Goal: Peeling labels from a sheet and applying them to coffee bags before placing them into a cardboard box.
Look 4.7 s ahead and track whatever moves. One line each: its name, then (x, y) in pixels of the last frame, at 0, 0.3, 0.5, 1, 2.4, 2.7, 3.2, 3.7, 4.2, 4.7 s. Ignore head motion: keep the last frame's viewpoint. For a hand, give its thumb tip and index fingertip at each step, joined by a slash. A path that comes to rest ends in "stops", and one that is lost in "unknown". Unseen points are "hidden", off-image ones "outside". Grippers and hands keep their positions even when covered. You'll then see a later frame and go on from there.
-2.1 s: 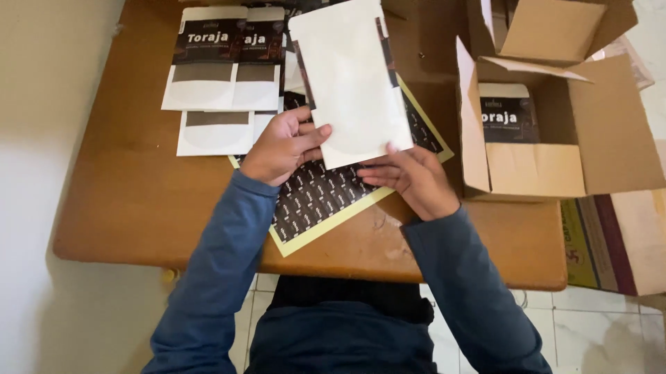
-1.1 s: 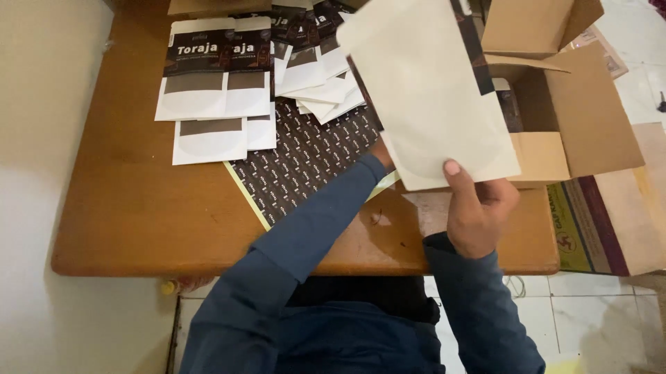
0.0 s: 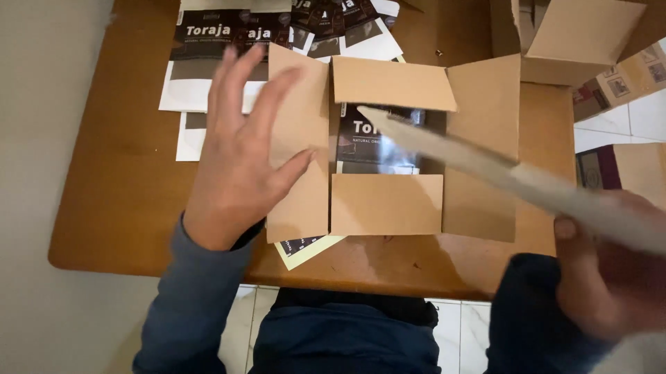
Toraja coffee bag: (489, 171) (432, 191) (437, 181) (424, 115) (381, 145) (380, 143) stops
left hand: (313, 150)/(297, 77) (357, 106)/(353, 38) (354, 35)/(322, 33) (354, 119)/(339, 73) (382, 177)/(356, 82) (370, 154)/(351, 80) (361, 118)/(344, 40) (358, 83)/(354, 42) (343, 85)/(352, 58) (359, 52)/(369, 25)
right hand: (566, 211)/(587, 204) (491, 231)/(464, 218) (517, 217)/(468, 206) (455, 155)/(438, 143) (411, 159)/(403, 161) (413, 155)/(404, 157) (472, 168)/(475, 126) (531, 81)/(520, 62) (437, 178)/(450, 96) (459, 133)/(498, 65)

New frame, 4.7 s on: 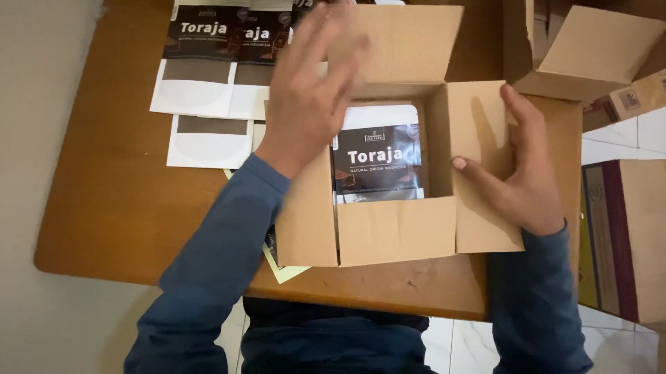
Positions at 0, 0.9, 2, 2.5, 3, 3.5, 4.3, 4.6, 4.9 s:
small cardboard box with coffee bags: (393, 164) (388, 180) (394, 161) (417, 155) (414, 161) (402, 185) (391, 183) stops
left hand: (358, 69)/(370, 41) (354, 97)/(360, 88) (245, 136)/(250, 93) (455, 239)/(426, 174) (464, 238)/(440, 204) (475, 290)/(452, 268) (440, 219)/(440, 198) (425, 181)/(423, 164) (376, 106)/(369, 66)
right hand: (459, 159)/(505, 90) (422, 96)/(429, 88) (565, 143)/(547, 84) (505, 153)/(525, 50) (484, 122)/(504, 43) (438, 124)/(457, 60) (432, 111)/(436, 85) (423, 119)/(429, 87) (425, 118)/(430, 88)

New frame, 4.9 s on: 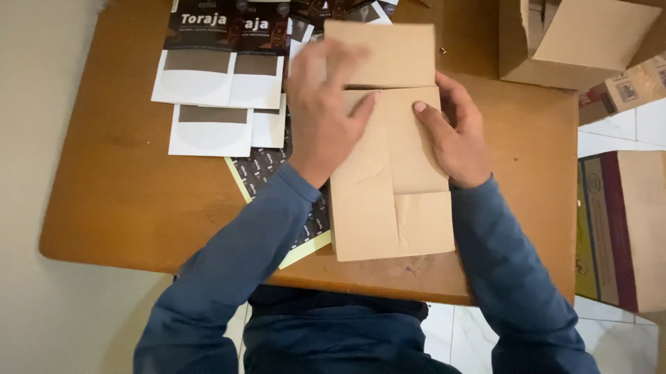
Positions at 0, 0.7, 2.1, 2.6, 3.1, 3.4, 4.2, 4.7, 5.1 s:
small cardboard box with coffee bags: (389, 166) (396, 160) (410, 164) (416, 168) (417, 170) (414, 167) (416, 169) stops
left hand: (373, 92)/(365, 51) (354, 86)/(344, 66) (363, 107)/(368, 59) (345, 120)/(379, 101) (344, 119)/(379, 107) (346, 126)/(383, 114) (395, 144)/(396, 133) (383, 125)/(388, 113) (384, 127)/(387, 109)
right hand: (420, 104)/(425, 75) (350, 218)/(378, 147) (431, 129)/(458, 91) (492, 107)/(472, 95) (515, 106)/(485, 95) (489, 114)/(475, 88) (390, 152)/(405, 93) (407, 138)/(417, 88) (431, 124)/(445, 115)

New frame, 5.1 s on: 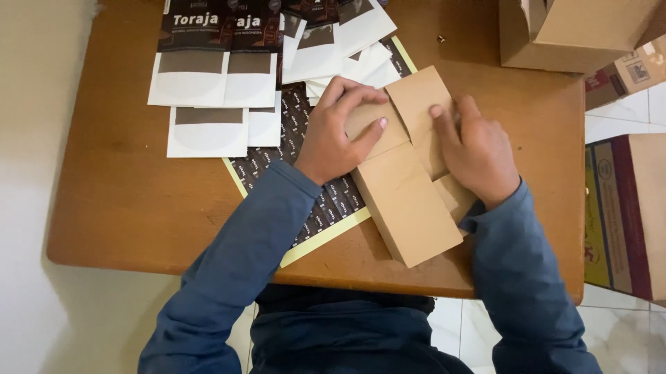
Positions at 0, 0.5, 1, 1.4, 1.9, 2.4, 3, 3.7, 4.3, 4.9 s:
small cardboard box with coffee bags: (416, 166) (415, 168) (404, 161) (413, 158) (393, 82) (403, 82) (384, 68) (182, 88) (93, 51) (105, 36)
Toraja coffee bag: (193, 48) (193, 48) (193, 48) (193, 48) (193, 48) (193, 48) (193, 48) (189, 51) (187, 54) (215, 53)
Toraja coffee bag: (252, 51) (252, 51) (252, 51) (252, 51) (252, 51) (252, 51) (252, 51) (249, 46) (247, 42) (283, 42)
left hand: (382, 121)/(384, 101) (400, 96)/(384, 97) (371, 84)/(372, 75) (368, 79)/(372, 72) (317, 45)/(312, 34) (317, 47)/(337, 54) (294, 47)/(303, 43) (88, 130)/(98, 119) (4, 96)/(26, 121) (152, 75)/(36, 72)
right hand: (431, 114)/(446, 105) (436, 113)/(437, 118) (433, 127)/(426, 106) (443, 119)/(433, 94) (460, 69)/(442, 63) (512, 54)/(461, 48) (480, 64)/(447, 48) (282, 104)/(305, 50) (181, 106)/(175, 60) (224, 123)/(216, 75)

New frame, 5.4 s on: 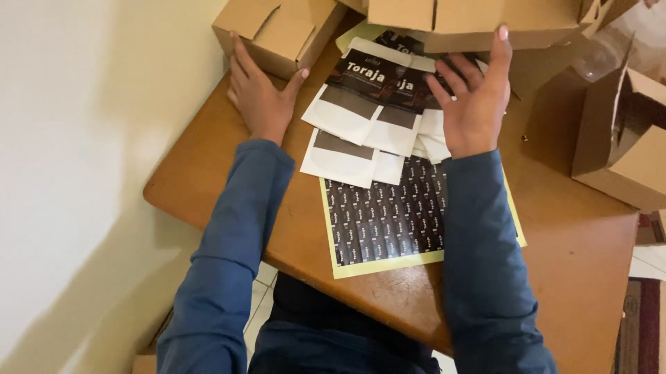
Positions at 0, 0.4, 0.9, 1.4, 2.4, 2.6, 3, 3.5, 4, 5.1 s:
empty open cardboard box: (484, 19) (494, 20) (656, 137) (605, 243) outside (665, 276) stops
Toraja coffee bag: (356, 90) (356, 90) (356, 90) (356, 90) (356, 90) (356, 90) (356, 90) (356, 90) (356, 90) (372, 84)
left hand: (309, 67)/(231, 36) (310, 66)/(234, 34) (437, 147)/(431, 93) (539, 208)/(530, 182) (592, 228)/(570, 210) (558, 194)/(560, 181) (441, 98)/(455, 87) (449, 138)/(440, 100) (447, 136)/(448, 126) (385, 90)/(349, 60)
right hand: (501, 41)/(490, 37) (504, 29)/(490, 34) (610, 199)/(591, 213) (580, 317)/(565, 322) (663, 343)/outside (614, 284)/(655, 273) (481, 153)/(498, 139) (454, 154)/(472, 140) stops

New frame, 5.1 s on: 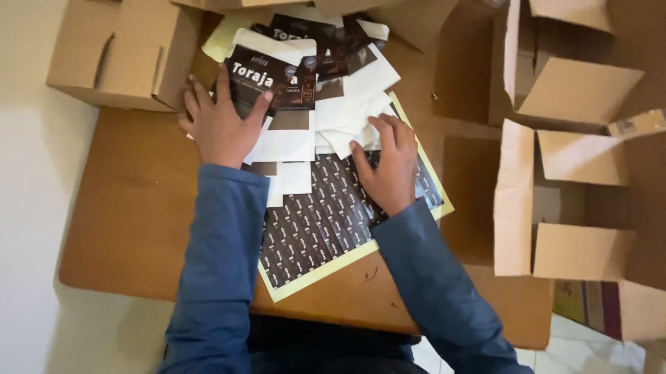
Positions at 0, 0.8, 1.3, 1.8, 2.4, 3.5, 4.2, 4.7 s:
Toraja coffee bag: (253, 88) (277, 119) (357, 161) (359, 195) (368, 185) (370, 181) (369, 183) (371, 174)
left hand: (268, 92)/(222, 67) (289, 109)/(261, 85) (345, 133)/(343, 131) (365, 145)/(356, 147) (378, 134)/(375, 134) (375, 127)/(369, 131) (372, 126)/(364, 136) (358, 117)/(359, 134)
right hand: (356, 141)/(369, 121) (366, 140)/(376, 123) (400, 129)/(394, 126) (376, 145)/(382, 146) (379, 134)/(386, 137) (375, 138)/(385, 139) (377, 132)/(385, 139) (390, 126)/(393, 133)

